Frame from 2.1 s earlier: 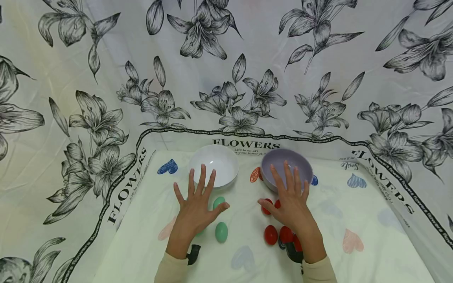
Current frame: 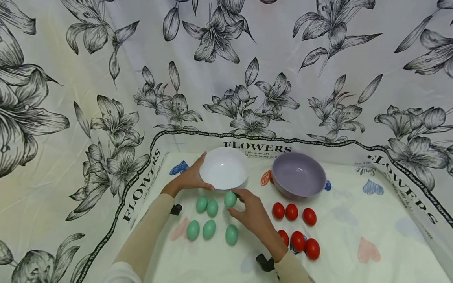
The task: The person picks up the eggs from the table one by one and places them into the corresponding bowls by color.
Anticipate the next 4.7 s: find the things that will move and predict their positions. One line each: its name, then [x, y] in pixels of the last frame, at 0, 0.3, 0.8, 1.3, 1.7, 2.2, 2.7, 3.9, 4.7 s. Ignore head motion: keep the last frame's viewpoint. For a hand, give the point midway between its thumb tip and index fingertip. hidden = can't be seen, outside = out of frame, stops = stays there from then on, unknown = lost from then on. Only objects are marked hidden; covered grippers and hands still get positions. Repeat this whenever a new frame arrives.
green egg: [230, 199] [227, 170] [221, 165] [217, 167] [218, 168] [220, 168] [230, 173] stops
green egg: [231, 234] [231, 234] [231, 234] [231, 234] [231, 234] [231, 234] [231, 234] [232, 233] [228, 163]
right hand: [224, 200] [222, 173] [214, 166] [212, 167] [212, 168] [214, 165] [223, 173] [226, 235] [222, 165]

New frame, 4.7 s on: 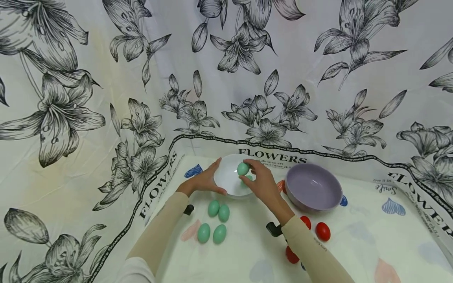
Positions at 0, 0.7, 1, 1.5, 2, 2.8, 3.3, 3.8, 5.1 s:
green egg: [243, 169] [235, 170] [234, 171] [235, 173] [238, 177] stops
green egg: [219, 233] [219, 233] [219, 233] [219, 233] [219, 233] [219, 233] [220, 234] [222, 230] [230, 170]
right hand: [237, 170] [227, 170] [228, 172] [229, 174] [228, 163] [223, 211] [214, 233] [215, 229] [224, 170]

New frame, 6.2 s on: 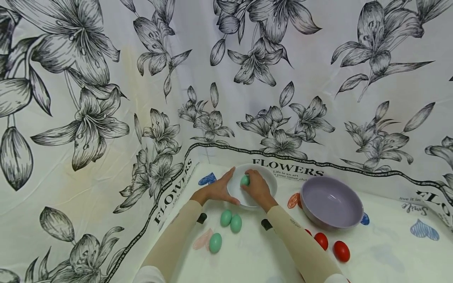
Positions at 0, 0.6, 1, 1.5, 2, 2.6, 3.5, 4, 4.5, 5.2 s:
green egg: [236, 223] [236, 223] [236, 223] [236, 223] [236, 223] [236, 223] [244, 175] [240, 183] [238, 192] [238, 192]
right hand: [239, 180] [239, 159] [232, 188] [228, 224] [231, 224] [231, 224] [238, 178] [234, 184] [232, 192] [232, 192]

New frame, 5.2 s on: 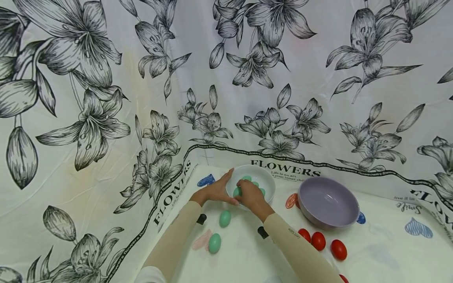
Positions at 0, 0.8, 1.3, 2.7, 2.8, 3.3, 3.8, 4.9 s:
green egg: [237, 193] [246, 199] stops
green egg: [214, 243] [214, 243] [214, 243] [241, 199] [247, 189] [244, 176] [242, 186] [242, 193]
right hand: [231, 193] [240, 181] [216, 227] [236, 200] [241, 190] [239, 175] [236, 185] [236, 192]

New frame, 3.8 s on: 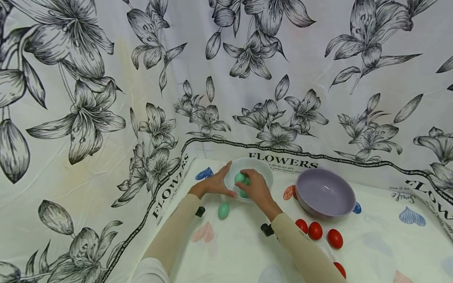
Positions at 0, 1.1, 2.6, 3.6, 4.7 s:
green egg: [224, 211] [224, 211] [224, 211] [224, 211] [236, 205]
right hand: [234, 178] [234, 185] [235, 170] [219, 212] [233, 206]

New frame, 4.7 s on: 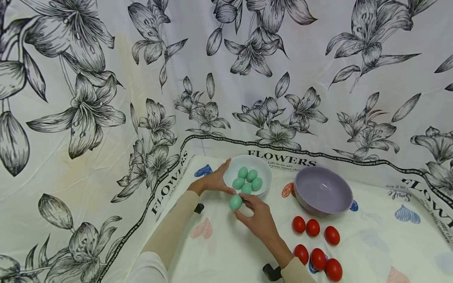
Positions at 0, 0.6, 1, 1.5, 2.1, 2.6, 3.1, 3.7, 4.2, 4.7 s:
green egg: [236, 202] [251, 160] [248, 172] [246, 177] [244, 180] stops
right hand: [232, 203] [247, 162] [243, 171] [241, 179] [240, 182] [242, 179] [304, 163] [344, 192] [337, 194] [336, 193]

